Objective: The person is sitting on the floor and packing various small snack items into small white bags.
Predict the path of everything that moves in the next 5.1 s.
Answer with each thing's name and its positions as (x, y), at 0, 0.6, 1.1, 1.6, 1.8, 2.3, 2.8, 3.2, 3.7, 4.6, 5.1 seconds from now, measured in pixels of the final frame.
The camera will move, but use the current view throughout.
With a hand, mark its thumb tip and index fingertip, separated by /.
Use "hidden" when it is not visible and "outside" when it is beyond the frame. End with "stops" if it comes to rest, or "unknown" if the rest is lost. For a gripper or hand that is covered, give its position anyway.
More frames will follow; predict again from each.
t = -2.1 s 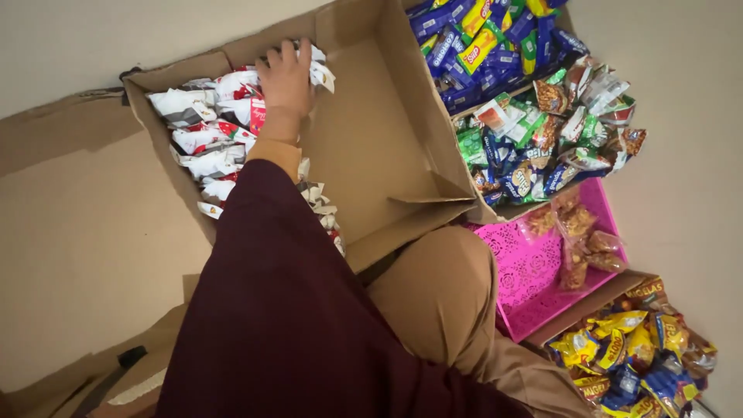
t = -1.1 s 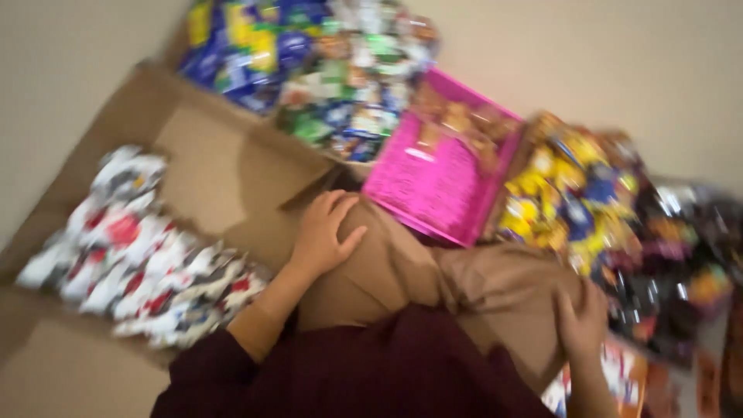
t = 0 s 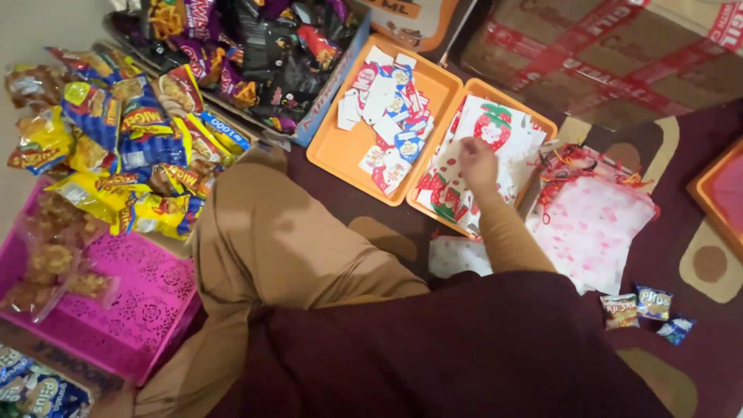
white strawberry-print bag: (497, 137) (479, 166) (391, 140) (471, 164) (478, 174) (404, 150) (197, 325) (194, 336) (147, 348) (161, 381) (143, 387)
left hand: (134, 366)/(130, 373) (116, 375)/(110, 389) (148, 325)/(152, 332) (151, 334)/(153, 339) (138, 336)/(145, 340) (149, 322)/(157, 319) outside/(106, 390) outside/(111, 414) (104, 411)/(126, 389) outside outside
right hand: (463, 152)/(462, 143) (487, 148)/(497, 142) (394, 122)/(393, 115) (480, 148)/(484, 141) (489, 158)/(490, 153) (425, 153)/(414, 136) outside outside (119, 355)/(70, 400) outside outside

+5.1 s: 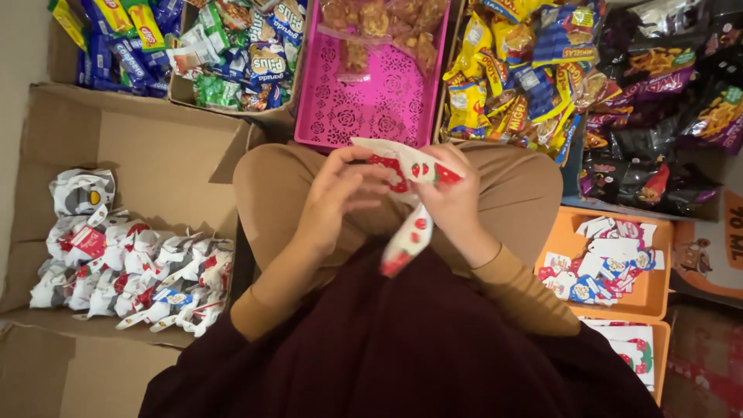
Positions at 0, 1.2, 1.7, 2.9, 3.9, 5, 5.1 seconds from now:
white strawberry-print bag: (404, 180) (396, 186) (401, 192) (405, 180) (389, 141) (389, 183) (393, 188)
left hand: (357, 176)/(366, 155) (395, 181)/(384, 163) (375, 173)/(376, 163) (385, 182)/(389, 172) (412, 209)/(347, 165) (394, 185)/(374, 152) (380, 172)/(374, 157)
right hand: (405, 171)/(416, 157) (390, 168)/(402, 151) (406, 173)/(405, 161) (422, 154)/(432, 149) (423, 153)/(428, 151) (408, 157)/(411, 150) (402, 161)/(401, 152)

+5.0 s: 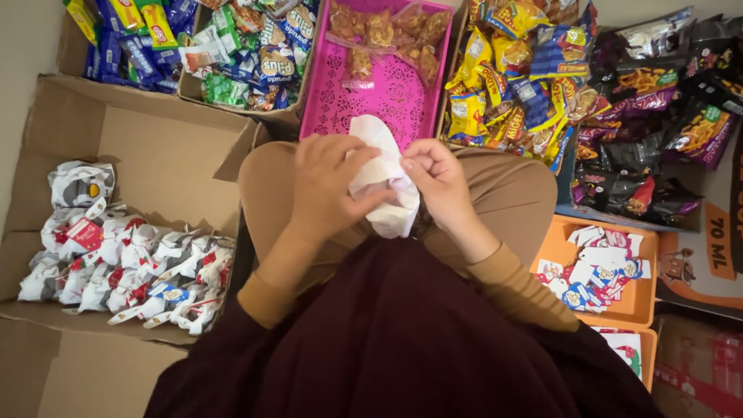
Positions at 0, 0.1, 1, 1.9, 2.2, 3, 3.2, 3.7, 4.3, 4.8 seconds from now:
white strawberry-print bag: (387, 183) (390, 189) (382, 143) (389, 145) (374, 145) (362, 134) (347, 104) (335, 95) (335, 91) (311, 119)
clear packet of brown snack: (360, 66) (360, 66) (360, 66) (360, 66) (360, 66) (360, 66) (360, 66) (355, 59) (376, 50) (323, 128)
left hand: (392, 184)/(372, 152) (378, 173)/(372, 158) (342, 161)/(326, 137) (413, 182)/(401, 158) (364, 155)/(355, 166) (342, 111)/(336, 110) (319, 91)/(317, 90) (321, 85)/(316, 84) (317, 82)/(309, 83) (294, 109)/(291, 113)
right hand: (405, 160)/(408, 153) (399, 163)/(399, 154) (395, 165)/(404, 158) (410, 162)/(419, 149) (397, 160)/(386, 146) (385, 109)/(378, 98) (387, 78)/(382, 70) (344, 65)/(365, 54) (364, 69)/(384, 48) (336, 146)/(323, 116)

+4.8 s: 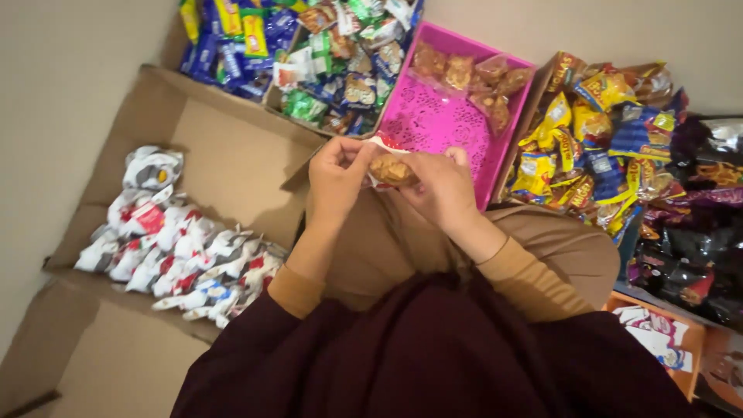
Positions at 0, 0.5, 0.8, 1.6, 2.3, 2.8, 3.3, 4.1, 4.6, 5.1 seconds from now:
white strawberry-print bag: (383, 159) (353, 189) (348, 183) (353, 185) (344, 197) (353, 213) (349, 205) (353, 215) (347, 213) (347, 216)
clear packet of brown snack: (392, 170) (355, 203) (353, 200) (347, 191) hidden hidden hidden hidden hidden hidden
blue Pilus snack packet: (359, 92) (359, 92) (359, 92) (366, 88) (387, 167) (360, 195) (363, 187) (354, 192) (352, 194) (344, 201)
left hand: (370, 146)/(366, 149) (333, 173)/(331, 175) (346, 182)/(340, 185) (325, 178)/(321, 182) (328, 181)/(325, 184) (338, 189)/(335, 191) (340, 208)/(344, 203) (335, 206)/(328, 196) (331, 202)/(332, 202) (321, 200)/(323, 198)
right hand: (400, 188)/(397, 159) (361, 199)/(352, 196) (370, 202)/(357, 196) (373, 110)/(367, 82) (394, 173)/(398, 145) (376, 204)/(366, 187) (369, 194)/(357, 176) (369, 199)/(357, 185) (358, 201)/(351, 183) (346, 198)/(347, 174)

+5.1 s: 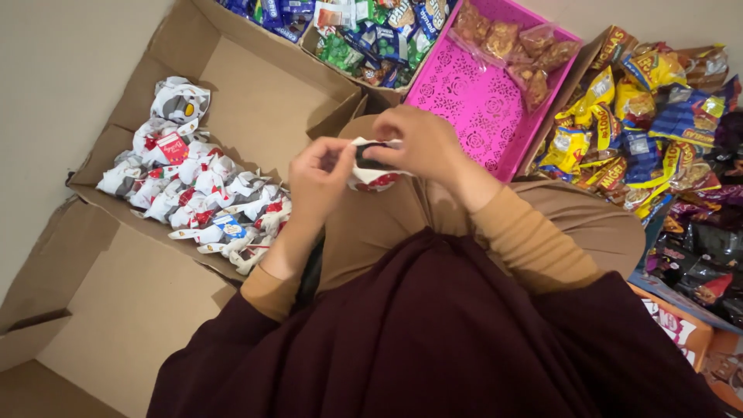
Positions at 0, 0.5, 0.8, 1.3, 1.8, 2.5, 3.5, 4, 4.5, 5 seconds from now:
white strawberry-print bag: (374, 170) (373, 117) (365, 98) (396, 59) (393, 65) (397, 103) (412, 131) (386, 135) (378, 134) (385, 122)
blue Pilus snack packet: (371, 156) (360, 101) (367, 86) (401, 47) (397, 54) (402, 98) hidden hidden (385, 130) (403, 117)
small blue wrapped snack bar: hidden hidden hidden (267, 2) outside (389, 67) (397, 128) hidden hidden hidden
left hand: (352, 148)/(354, 146) (318, 105)/(321, 105) (282, 107)/(294, 100) (292, 29)/(281, 23) outside (392, 75)/(368, 78) (384, 132)/(388, 119) (381, 138)/(383, 131) (342, 107)/(338, 80) (361, 100)/(350, 99)
right hand: (375, 153)/(380, 128) (400, 149)/(387, 110) (401, 118)/(391, 94) (425, 74)/(410, 64) (420, 84)/(403, 66) (420, 117)/(402, 99) (430, 108)/(436, 107) (420, 116)/(414, 83) (371, 171)/(387, 100) (389, 151)/(415, 104)

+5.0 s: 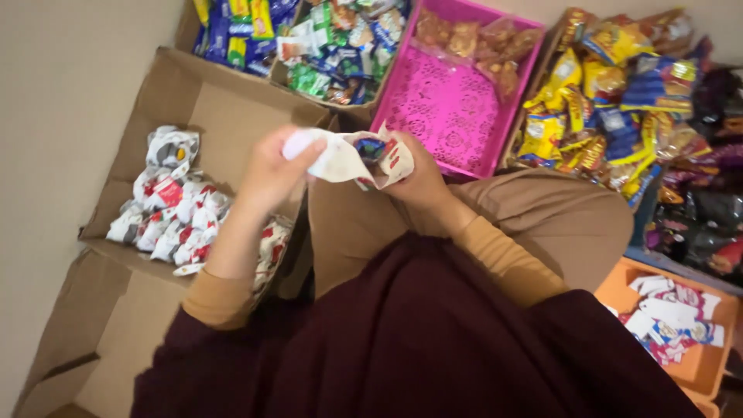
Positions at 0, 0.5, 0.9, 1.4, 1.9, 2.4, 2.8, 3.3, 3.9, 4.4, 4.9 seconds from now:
white strawberry-print bag: (354, 159) (557, 152) (649, 210) (692, 249) (689, 247) (695, 244) (699, 260) (681, 255) (666, 259) (662, 252) (635, 235)
small paper gift tag: hidden hidden hidden hidden (685, 345) (690, 325) outside (719, 244) (707, 249) (695, 250) (687, 255)
left hand: (324, 144)/(314, 144) (584, 168)/(579, 133) (710, 247)/outside (696, 229)/(709, 212) (680, 223)/(694, 213) (684, 224)/(702, 212) (707, 254)/(727, 242) (711, 259)/(737, 241) (695, 251)/(726, 250) (687, 248)/(701, 242) (672, 268)/(684, 249)
right hand: (364, 186)/(380, 135) (512, 162)/(558, 139) (577, 209)/(637, 194) (643, 306)/(661, 301) (668, 351)/(664, 349) (693, 335)/(687, 338) outside (736, 260)/outside (699, 258)/(738, 244) (708, 252)/outside (709, 251)/outside

